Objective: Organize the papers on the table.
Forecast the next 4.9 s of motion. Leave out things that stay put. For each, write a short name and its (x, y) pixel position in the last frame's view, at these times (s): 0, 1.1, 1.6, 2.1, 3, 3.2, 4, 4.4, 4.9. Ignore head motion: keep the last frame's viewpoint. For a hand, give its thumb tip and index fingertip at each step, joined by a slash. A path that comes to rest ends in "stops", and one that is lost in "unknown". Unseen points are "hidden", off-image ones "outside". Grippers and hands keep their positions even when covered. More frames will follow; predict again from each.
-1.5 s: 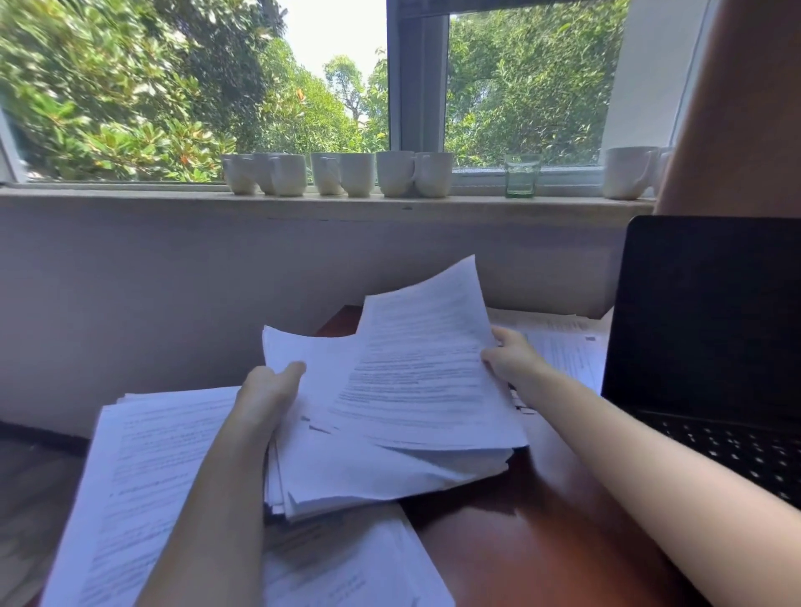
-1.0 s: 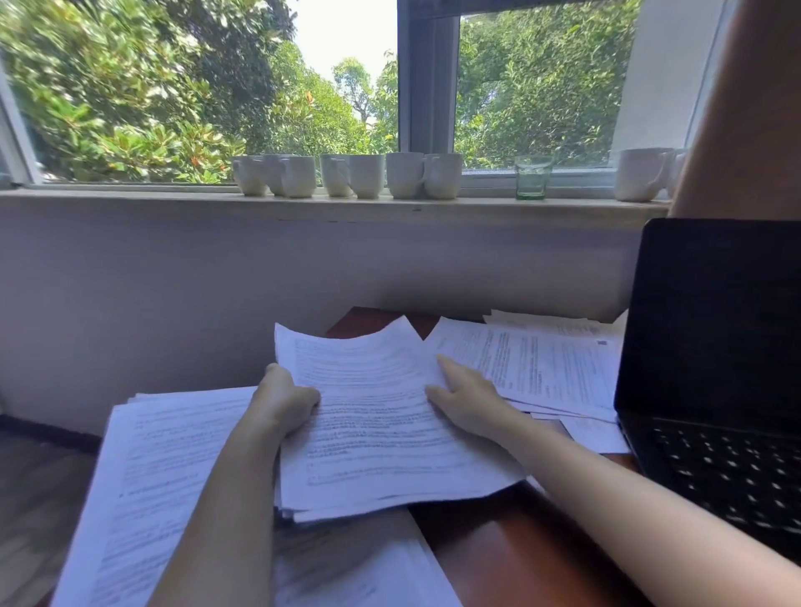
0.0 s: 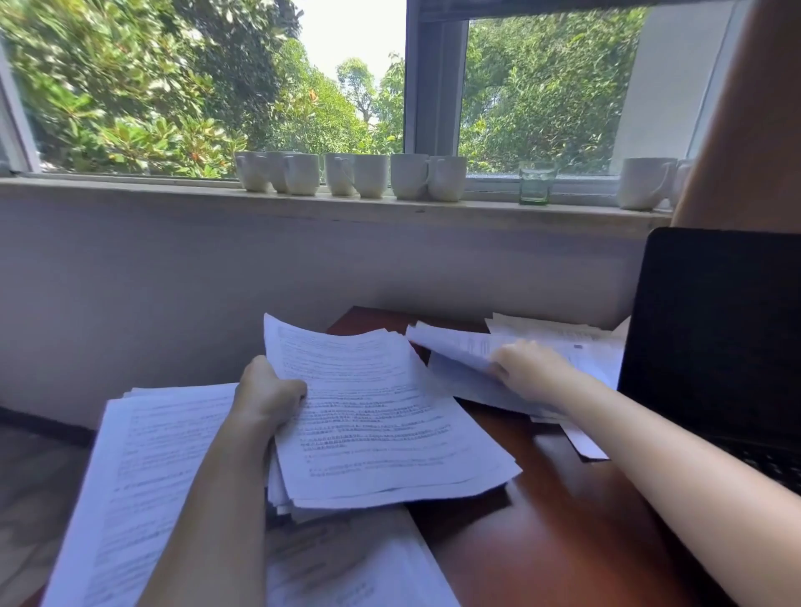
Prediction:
thick stack of printed papers: (378, 423) (336, 458) (333, 469) (382, 428) (496, 291) (559, 322) (592, 350) (586, 354) (552, 347)
printed paper sheet: (378, 419) (323, 464) (318, 474) hidden hidden hidden hidden hidden hidden
few printed paper sheets: (482, 357) (390, 426) (382, 405) (371, 403) (514, 289) (590, 326) (627, 356) (619, 360) (591, 355)
left hand: (293, 390)/(294, 384) (302, 343)/(308, 379) (286, 381)/(295, 381) (303, 379)/(298, 385) (429, 256)/(419, 228) (490, 320)/(494, 284) (538, 229)/(470, 204) (540, 214)/(459, 184) (478, 337)/(468, 339)
right hand: (501, 363)/(508, 378) (333, 349)/(339, 371) (439, 373)/(449, 373) (428, 373)/(413, 374) (574, 258)/(569, 235) (635, 307)/(627, 277) outside/(736, 124) (747, 116)/(760, 138) (624, 345)/(628, 297)

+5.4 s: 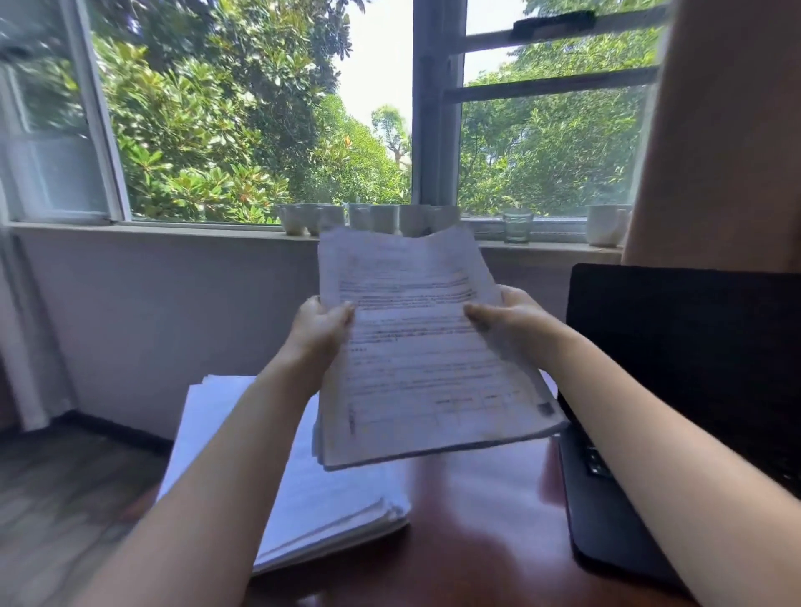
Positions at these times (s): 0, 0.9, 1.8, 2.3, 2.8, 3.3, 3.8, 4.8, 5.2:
thick stack of printed papers: (423, 348) (307, 458) (255, 444) stops
few printed paper sheets: (423, 348) (293, 460) hidden hidden hidden hidden hidden hidden hidden
bunch of printed papers: (497, 360) (497, 360) (516, 360) (516, 363) (515, 351) (460, 361) (450, 382) (442, 372) (432, 377)
left hand: (348, 304)/(357, 306) (220, 438)/(186, 399) (462, 394)/(456, 386) (453, 390)/(452, 382) (440, 362)/(429, 357) (404, 349)/(379, 343) (398, 373)/(382, 338) (371, 373)/(381, 372) (367, 360)/(375, 358)
right hand: (460, 313)/(456, 304) (330, 417)/(348, 417) (475, 388)/(506, 380) (485, 381)/(507, 379) (497, 369)/(493, 368) (423, 379)/(433, 377) (457, 418)/(470, 405) (430, 400)/(412, 383) (505, 404)/(480, 375)

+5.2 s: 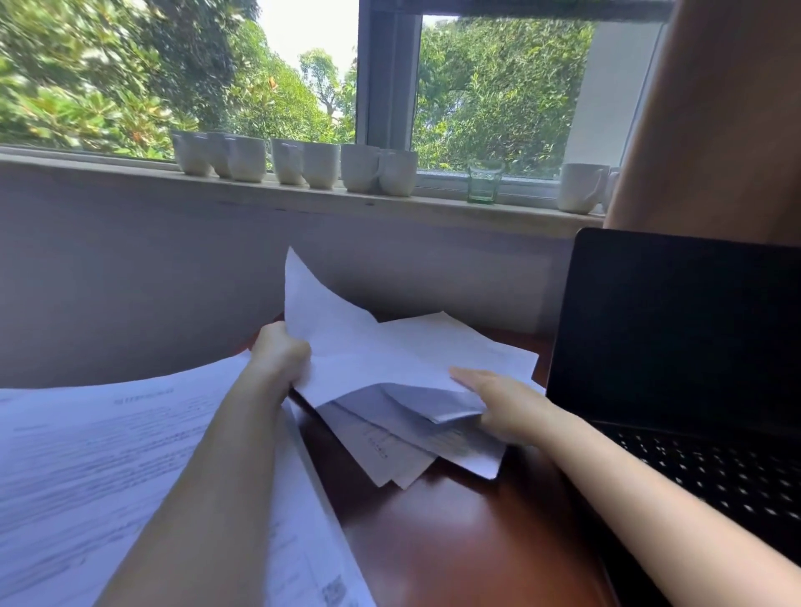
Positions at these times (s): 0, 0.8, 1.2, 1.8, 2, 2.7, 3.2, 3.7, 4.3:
bunch of printed papers: (400, 382) (387, 380) (369, 378) (348, 310) (350, 305) (383, 392) (367, 346) (316, 276) (309, 280)
printed paper sheet: hidden hidden hidden hidden hidden (461, 342) (457, 349) (430, 351) (443, 347)
left hand: (301, 352)/(312, 347) (311, 363)/(303, 358) (322, 350)/(311, 356) (296, 339)/(292, 325) (296, 337)/(298, 323) (323, 330)/(338, 349) (316, 353)/(319, 334) (280, 328)/(279, 312) (275, 327)/(277, 313)
right hand: (484, 405)/(450, 366) (430, 335)/(413, 332) (369, 420)/(376, 415) (476, 417)/(479, 433) (496, 365)/(504, 387) (453, 418)/(423, 423) (467, 373)/(455, 369) (362, 419)/(401, 403) (435, 365)/(429, 375)

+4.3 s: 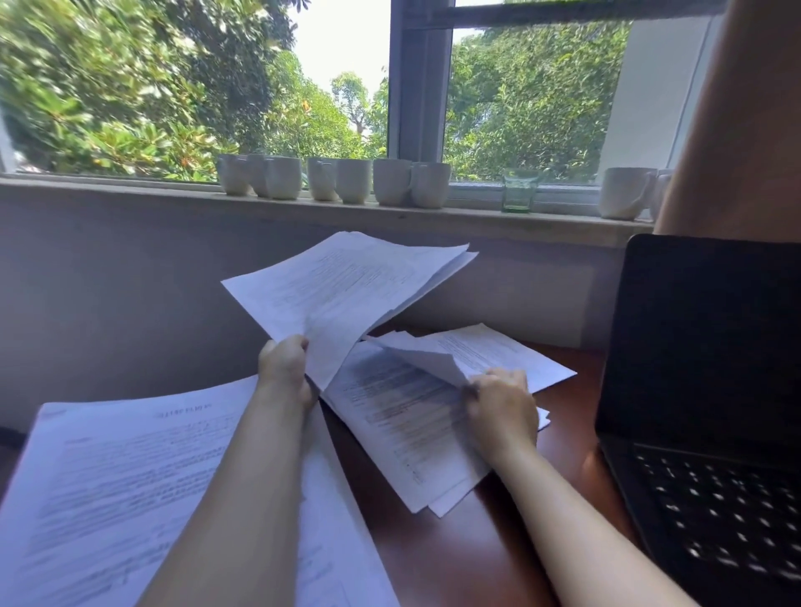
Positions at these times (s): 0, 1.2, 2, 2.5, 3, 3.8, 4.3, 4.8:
bunch of printed papers: (344, 294) (374, 365) (390, 402) (353, 317) (343, 304) (448, 269) (754, 598) outside
printed paper sheet: (482, 363) (529, 294) (392, 399) (354, 314) (344, 301) (451, 264) outside outside
few printed paper sheets: (407, 432) (407, 432) (407, 432) (407, 432) (447, 408) outside hidden hidden
left hand: (310, 342)/(313, 328) (296, 362)/(302, 371) (319, 379)/(320, 385) (287, 347)/(288, 339) (286, 337)/(281, 330) (346, 289)/(362, 280) (534, 603)/outside outside
right hand: (473, 382)/(466, 392) (555, 359)/(556, 321) (474, 399)/(444, 384) (467, 411)/(511, 385) (517, 398)/(515, 392) (728, 294)/(730, 227) outside outside

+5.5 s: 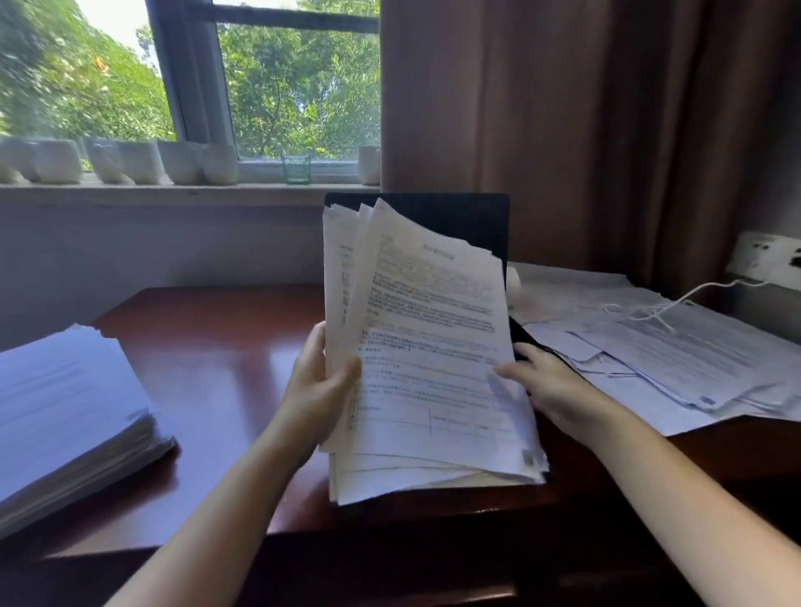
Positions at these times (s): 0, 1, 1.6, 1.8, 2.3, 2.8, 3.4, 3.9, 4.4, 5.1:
bunch of printed papers: (428, 357) (517, 316) (520, 343) (529, 371) (517, 381) (516, 386) (513, 388) (511, 389) (516, 395) (518, 436)
few printed paper sheets: (432, 350) (528, 312) (525, 339) (533, 367) hidden hidden hidden hidden hidden hidden
printed contract sheet: (682, 357) (682, 357) (682, 357) (682, 357) (685, 318) (733, 339) (708, 329) (719, 314) (667, 313) (594, 368)
left hand: (359, 361)/(361, 329) (449, 264)/(434, 262) (455, 314)/(461, 305) (462, 336)/(474, 329) (462, 340)/(472, 336) (455, 354)/(467, 337) (452, 352)/(467, 343) (455, 352)/(471, 338) (459, 353)/(443, 310) (462, 341)/(481, 362)
right hand: (491, 370)/(484, 350) (602, 274)/(614, 243) (595, 352)/(583, 317) (599, 355)/(585, 343) (630, 369)/(643, 363) (670, 391)/(684, 417) (602, 370)/(628, 370) (614, 363)/(644, 374) (645, 361)/(632, 360) (542, 437)/(524, 427)

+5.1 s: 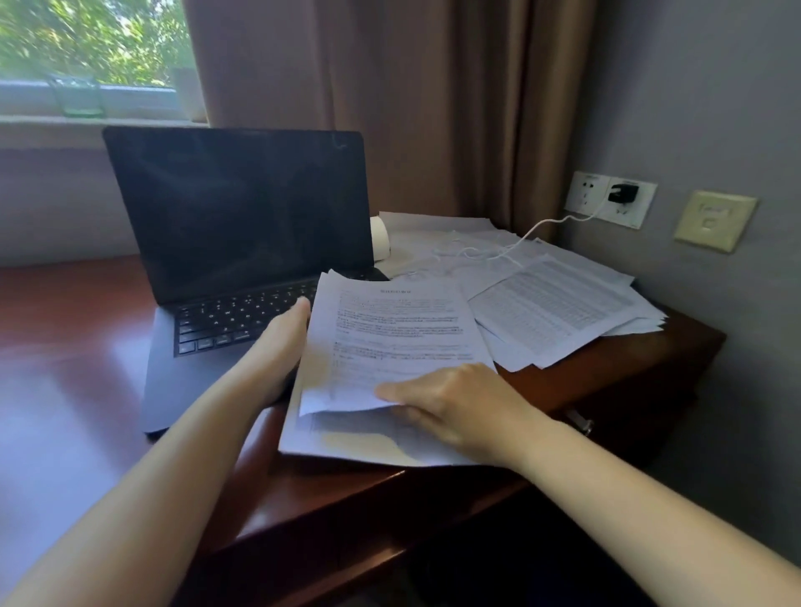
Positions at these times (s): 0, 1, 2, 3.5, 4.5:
bunch of printed papers: (382, 400) (360, 354) (375, 362) (349, 368) (364, 363)
printed contract sheet: (390, 344) (366, 334) (384, 350) hidden hidden
paper sheet with printed table: (551, 307) (559, 296) (548, 291) (342, 341) (372, 342)
blank white paper sheet: (469, 273) (469, 273) (469, 273) (458, 275) (505, 303)
left hand: (312, 308)/(336, 329) (291, 314)/(294, 288) (305, 340)/(302, 300) (283, 335)/(277, 321) (294, 333)/(297, 291)
right hand: (394, 405)/(380, 394) (479, 315)/(489, 306) (575, 318)/(569, 299) (450, 293)/(471, 282) (571, 335)/(557, 328)

